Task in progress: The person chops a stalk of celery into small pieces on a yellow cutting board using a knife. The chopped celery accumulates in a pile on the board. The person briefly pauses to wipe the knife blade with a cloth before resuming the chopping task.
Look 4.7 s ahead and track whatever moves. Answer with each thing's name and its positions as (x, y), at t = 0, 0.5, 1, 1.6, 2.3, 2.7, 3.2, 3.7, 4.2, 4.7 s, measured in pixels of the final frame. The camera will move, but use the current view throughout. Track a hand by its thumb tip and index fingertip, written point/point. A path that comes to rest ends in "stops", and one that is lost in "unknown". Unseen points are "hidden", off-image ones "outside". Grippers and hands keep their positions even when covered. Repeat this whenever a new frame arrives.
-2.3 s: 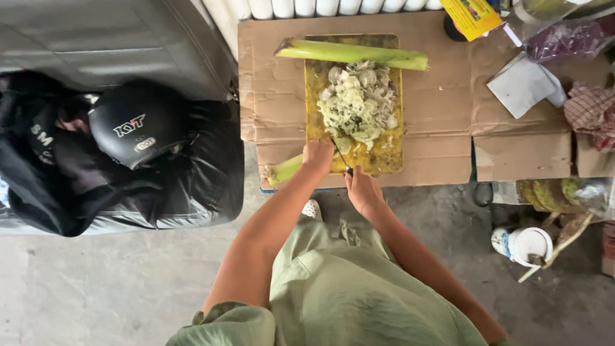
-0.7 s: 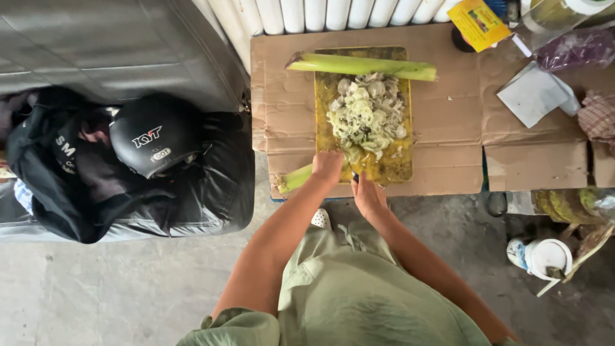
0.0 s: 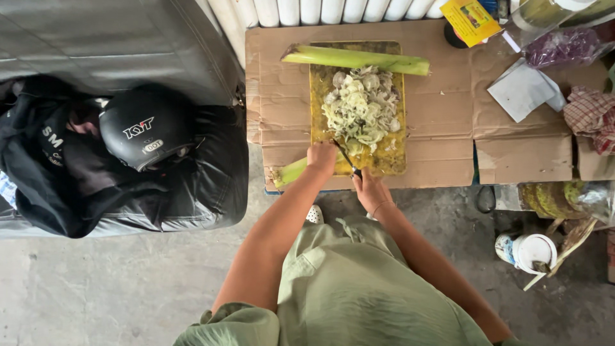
left hand: (329, 159)/(330, 152) (328, 161)/(329, 152) (328, 163)/(330, 156) (330, 166)/(330, 158) (330, 164)/(330, 153) (332, 154)/(334, 136) (330, 156)/(332, 146) stops
right hand: (355, 177)/(362, 175) (354, 183)/(363, 176) (347, 172)/(355, 167) (350, 183)/(359, 178) (355, 180)/(364, 176) (360, 173)/(367, 172) (354, 180)/(363, 177) (346, 167)/(355, 166) (344, 165)/(353, 163) (347, 170)/(356, 165)

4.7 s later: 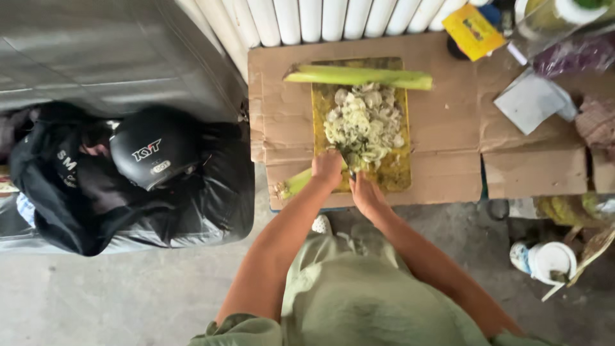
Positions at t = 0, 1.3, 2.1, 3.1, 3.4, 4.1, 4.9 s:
short pale green stalk: (307, 180) (308, 181) (307, 178) (305, 172) (307, 168) (311, 166) (316, 154)
black-handled kitchen knife: (351, 170) (355, 177) (354, 172) (364, 170) (368, 164) (446, 138) (446, 138)
left hand: (335, 175)/(333, 159) (337, 168)/(335, 159) (337, 169)/(333, 154) (332, 165)/(333, 145) (334, 163)/(336, 142) (332, 162)/(324, 139) (329, 169)/(315, 143)
right hand: (352, 181)/(361, 175) (357, 188)/(363, 177) (353, 182)/(361, 177) (362, 183)/(367, 167) (369, 183)/(370, 162) (401, 163)/(414, 146) outside/(613, 70)

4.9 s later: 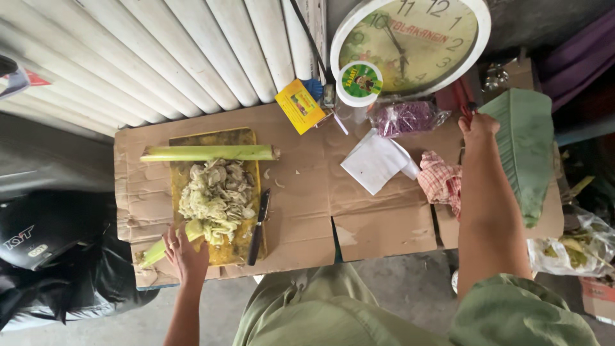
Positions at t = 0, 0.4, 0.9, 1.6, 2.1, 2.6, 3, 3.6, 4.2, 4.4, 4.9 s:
short pale green stalk: (168, 244) (203, 240) stops
red utility knife: (465, 102) (479, 96) (354, 181) (237, 225) (200, 248) (218, 243) (204, 254) (197, 255) (206, 252) stops
left hand: (204, 245)/(183, 223) (211, 223)/(197, 207) (323, 207)/(323, 177) (220, 240)/(246, 233) (200, 241)/(224, 234) (204, 237)/(230, 232) (213, 234)/(235, 226) (196, 241)/(220, 232) (214, 243)/(236, 227) (214, 246)/(236, 230) (217, 244)/(241, 244)
right hand: (479, 109)/(474, 105) (494, 109)/(491, 103) (383, 209)/(376, 204) (271, 252)/(273, 244) (203, 286)/(197, 277) (213, 278)/(207, 272) (201, 300)/(184, 292) (204, 292)/(188, 283) (191, 280)/(181, 271) (187, 279)/(179, 270) (184, 278)/(179, 269)

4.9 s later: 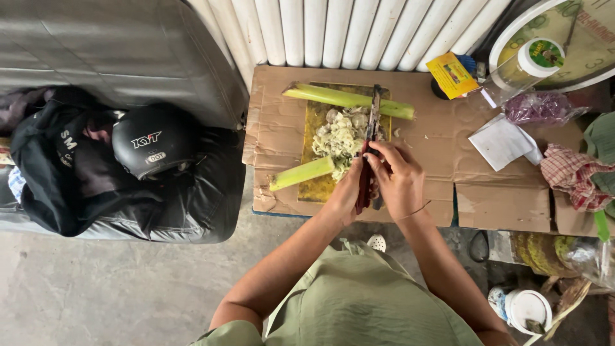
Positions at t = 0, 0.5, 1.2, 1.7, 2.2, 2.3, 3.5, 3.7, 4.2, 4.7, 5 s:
short pale green stalk: (303, 173) (303, 173) (303, 173) (303, 173) (303, 173) (303, 173) (289, 182) stops
red utility knife: (368, 154) (359, 157) (340, 164) (348, 155) (339, 143) (339, 141) (336, 183) (334, 183) (336, 186) (334, 184) (338, 189)
left hand: (356, 158)/(377, 164) (348, 159)/(367, 169) (332, 170)/(342, 190) (338, 167)/(347, 161) (335, 157)/(341, 145) (334, 155)/(336, 142) (310, 175)/(317, 164) (315, 175)/(318, 168) stops
right hand: (368, 154)/(373, 141) (365, 164)/(365, 147) (341, 171)/(344, 158) (351, 156)/(355, 152) (343, 154)/(349, 143) (343, 152)/(348, 142) (338, 191)/(339, 181) (336, 192)/(337, 181) (335, 191)/(339, 189) (335, 187)/(340, 187) (339, 193)/(344, 193)

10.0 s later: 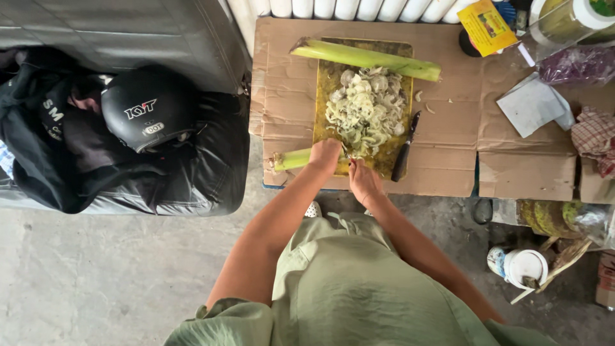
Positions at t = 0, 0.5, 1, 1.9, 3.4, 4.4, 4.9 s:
short pale green stalk: (305, 158) (305, 158) (306, 163) (309, 169) stops
red utility knife: (351, 162) (358, 171) (366, 173) (357, 169) (354, 172) (363, 172) (355, 169)
right hand: (353, 165)/(356, 166) (359, 176)/(362, 176) (370, 178)/(369, 178) (358, 170)/(360, 172) (356, 175)/(360, 177) (364, 174)/(363, 177) (355, 171)/(359, 172)

